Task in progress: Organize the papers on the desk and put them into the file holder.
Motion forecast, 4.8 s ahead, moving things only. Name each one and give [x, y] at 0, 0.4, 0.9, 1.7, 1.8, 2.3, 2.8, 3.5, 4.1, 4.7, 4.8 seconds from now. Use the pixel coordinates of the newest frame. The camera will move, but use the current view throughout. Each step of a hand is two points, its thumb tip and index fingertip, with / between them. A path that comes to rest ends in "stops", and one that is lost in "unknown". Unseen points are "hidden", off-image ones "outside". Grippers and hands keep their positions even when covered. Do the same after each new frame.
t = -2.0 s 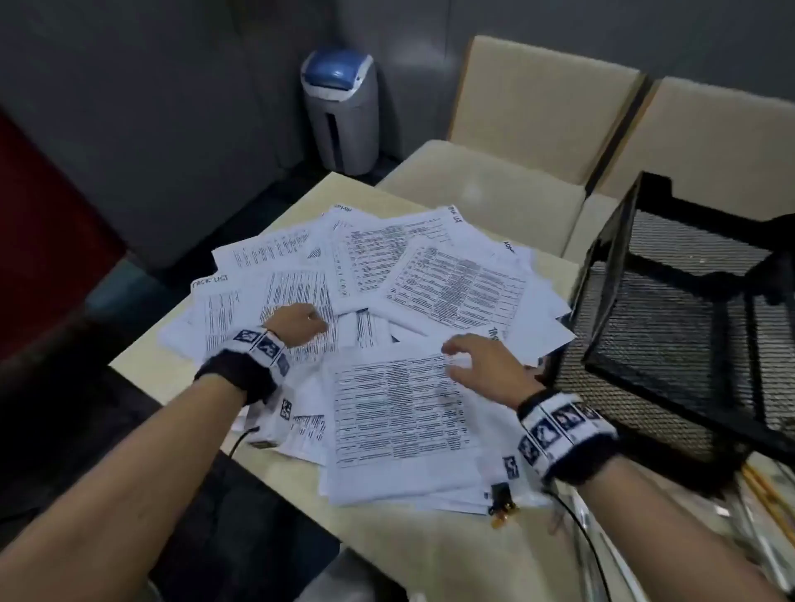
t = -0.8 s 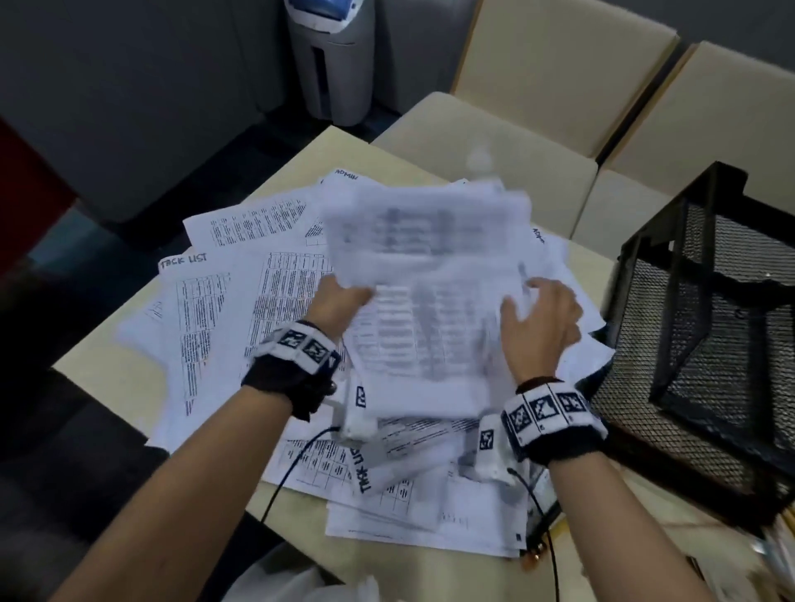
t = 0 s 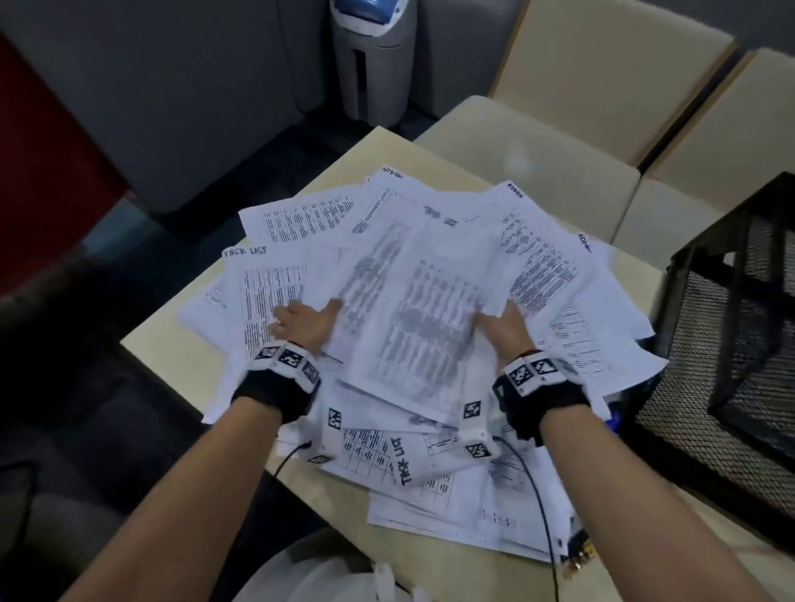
stack of printed papers: [416, 310] [421, 322] [388, 292] [456, 304] [460, 301] [476, 282] [587, 181] outside outside stops
stack of printed papers: hidden hidden hidden hidden hidden hidden hidden [557, 294] [557, 294] [506, 265] [505, 266]
left hand: [337, 300]/[287, 304] [273, 311]/[223, 329] [327, 303]/[274, 305] [409, 179]/[415, 152] [393, 201]/[384, 163] [421, 259]/[382, 224] [538, 199]/[531, 212] outside [523, 300]/[494, 251] [477, 252]/[427, 253] [446, 270]/[429, 262]
right hand: [464, 317]/[477, 303] [460, 344]/[476, 331] [426, 340]/[431, 334] [587, 263]/[634, 200] [592, 276]/[631, 213] [589, 294]/[638, 254] [640, 343]/[666, 310] outside [618, 354]/[601, 338] [535, 317]/[534, 302] [528, 311]/[534, 299]

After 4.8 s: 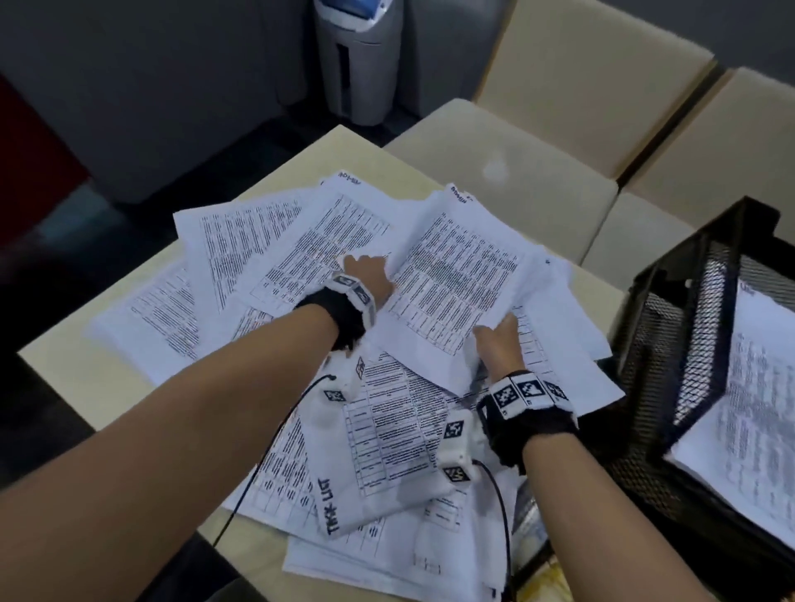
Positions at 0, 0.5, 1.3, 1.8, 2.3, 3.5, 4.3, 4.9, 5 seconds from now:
stack of printed papers: [453, 283] [406, 291] [473, 215] [443, 303] [399, 302] [405, 393] [373, 235] [398, 315] [404, 312]
left hand: [393, 284]/[378, 274] [319, 255]/[271, 266] [356, 391]/[330, 346] [317, 260]/[311, 279] [332, 239]/[326, 258] [285, 326]/[236, 336] [294, 286]/[300, 269] [312, 212]/[309, 140] [307, 216]/[322, 181]
right hand: [479, 331]/[488, 318] [448, 328]/[446, 324] [546, 261]/[575, 218] [503, 338]/[518, 327] [451, 334]/[458, 328] [475, 415]/[480, 399] [448, 336]/[456, 311] [528, 324]/[556, 208] [533, 323]/[553, 234]

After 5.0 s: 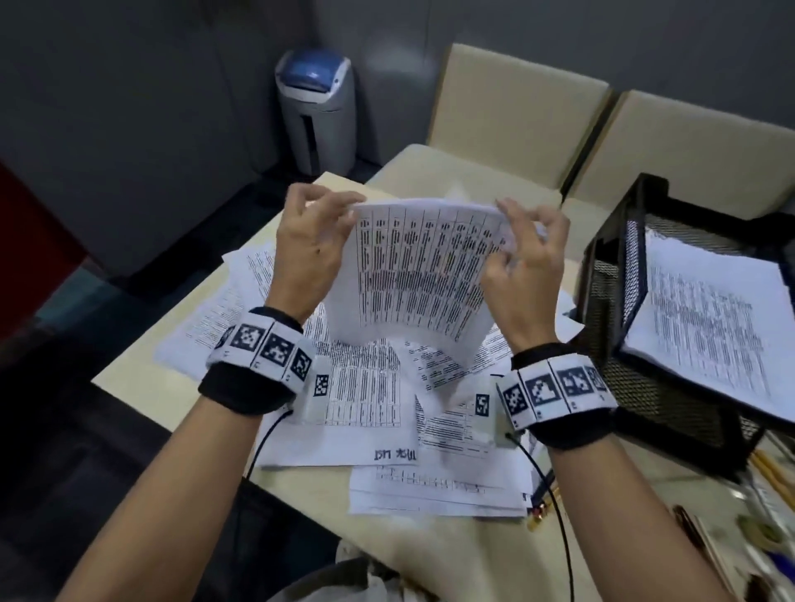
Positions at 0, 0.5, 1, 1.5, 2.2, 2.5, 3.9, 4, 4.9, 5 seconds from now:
stack of printed papers: [416, 276] [439, 278] [548, 162] [737, 289] [695, 310] stops
stack of printed papers: hidden hidden hidden hidden [496, 309] [485, 326] [384, 372] [373, 377] [464, 289] [450, 297]
left hand: [349, 206]/[354, 185] [380, 240]/[369, 234] [497, 163]/[484, 140] [698, 296]/[697, 255] [630, 271]/[631, 249] [426, 307]/[420, 317] [328, 329]/[277, 332] [336, 333]/[294, 338] [358, 335]/[369, 345] [387, 361]/[386, 388]
right hand: [506, 256]/[506, 195] [523, 301]/[538, 266] [629, 299]/[643, 274] outside outside [538, 320]/[527, 309] [443, 379]/[439, 365] [412, 382]/[413, 360] [514, 315]/[503, 313] [505, 320]/[494, 315]

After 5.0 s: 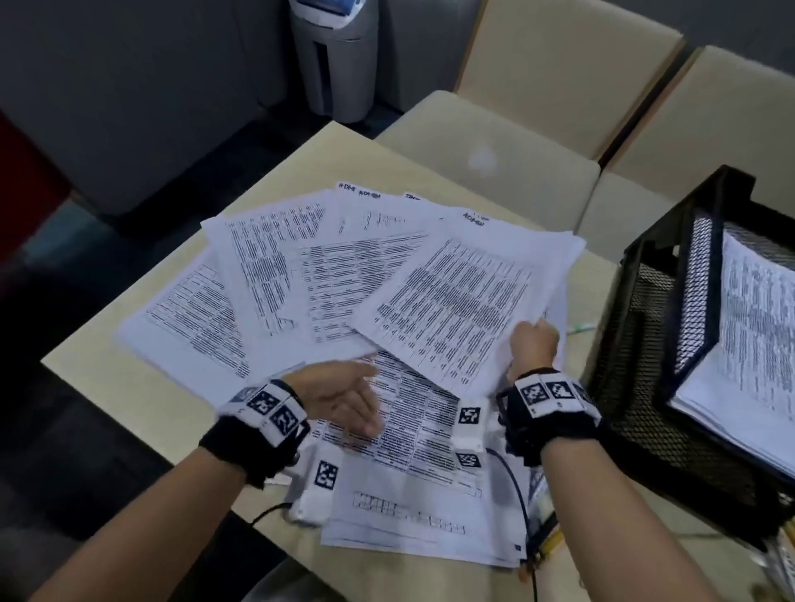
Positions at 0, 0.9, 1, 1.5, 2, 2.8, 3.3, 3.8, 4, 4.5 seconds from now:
stack of printed papers: [462, 302] [394, 296] [391, 298] [360, 210] [420, 249] outside [787, 349] [770, 361] stops
stack of printed papers: hidden hidden hidden [492, 292] [492, 292] [492, 292] [492, 292] [492, 292] [492, 292] [486, 276]
left hand: [380, 371]/[376, 406] [333, 280]/[318, 269] [350, 269]/[325, 264] [279, 222]/[289, 212] [375, 289]/[357, 247] [723, 258]/[714, 192] [730, 370]/[748, 323] [487, 368]/[471, 327] [441, 423]/[419, 364] [434, 417]/[408, 347]
right hand: [523, 332]/[511, 324] [455, 302]/[463, 281] [440, 301]/[456, 282] [417, 360]/[435, 335] [466, 302]/[505, 266] outside outside [683, 359]/[663, 332] [547, 365]/[546, 350] [561, 331]/[553, 320]

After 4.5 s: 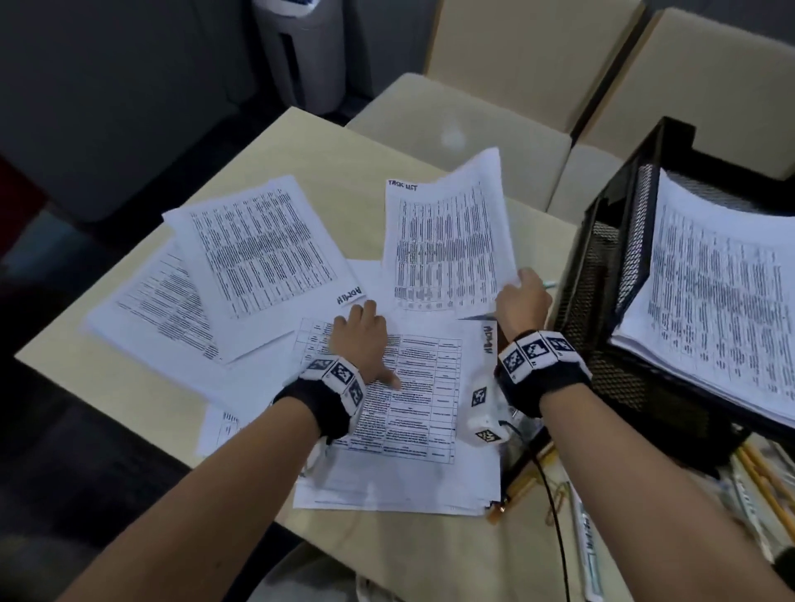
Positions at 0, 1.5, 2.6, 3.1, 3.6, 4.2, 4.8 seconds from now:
stack of printed papers: [447, 245] [330, 298] [303, 285] [364, 335] [358, 326] [358, 207] [344, 249]
left hand: [403, 381]/[375, 319] [273, 307]/[267, 298] [243, 275]/[240, 281] [275, 352]/[267, 349] [269, 308]/[278, 334] [297, 236]/[295, 235] [266, 230]/[269, 231]
right hand: [517, 289]/[511, 280] [365, 288]/[391, 276] [449, 369]/[479, 341] [508, 298]/[504, 295] [447, 295]/[436, 298] [446, 244]/[446, 226] [446, 271]/[455, 243]

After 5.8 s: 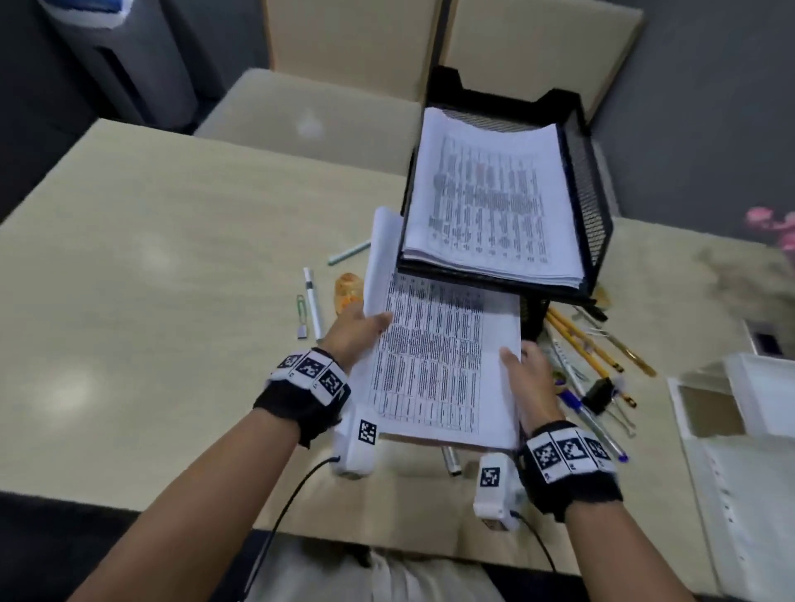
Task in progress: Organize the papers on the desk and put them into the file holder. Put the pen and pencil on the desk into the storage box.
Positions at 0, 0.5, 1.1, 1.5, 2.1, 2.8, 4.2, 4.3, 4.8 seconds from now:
stack of printed papers: [437, 348] [464, 306] [461, 289] stops
white marker: [451, 459] [451, 459] [451, 459] [437, 401] [411, 359] [463, 358] outside outside outside
slim white pen: [475, 428] [475, 428] hidden hidden [473, 426] [448, 330] hidden hidden hidden
pen with black cap: [503, 403] [503, 403] [503, 403] [503, 403] [503, 403] [502, 403] outside outside outside
blue-capped pen: hidden hidden [388, 313] [373, 336] [373, 336] [373, 336] hidden hidden hidden
left hand: [392, 309]/[380, 306] [412, 289]/[412, 288] [404, 316]/[395, 309] [412, 354]/[405, 381] [423, 340]/[423, 355] [466, 335]/[463, 354] outside outside outside
right hand: [502, 348]/[500, 344] [537, 306]/[538, 305] [452, 370]/[459, 374] [434, 420]/[445, 420] [493, 453]/[498, 452] [520, 420]/[516, 418] outside outside outside

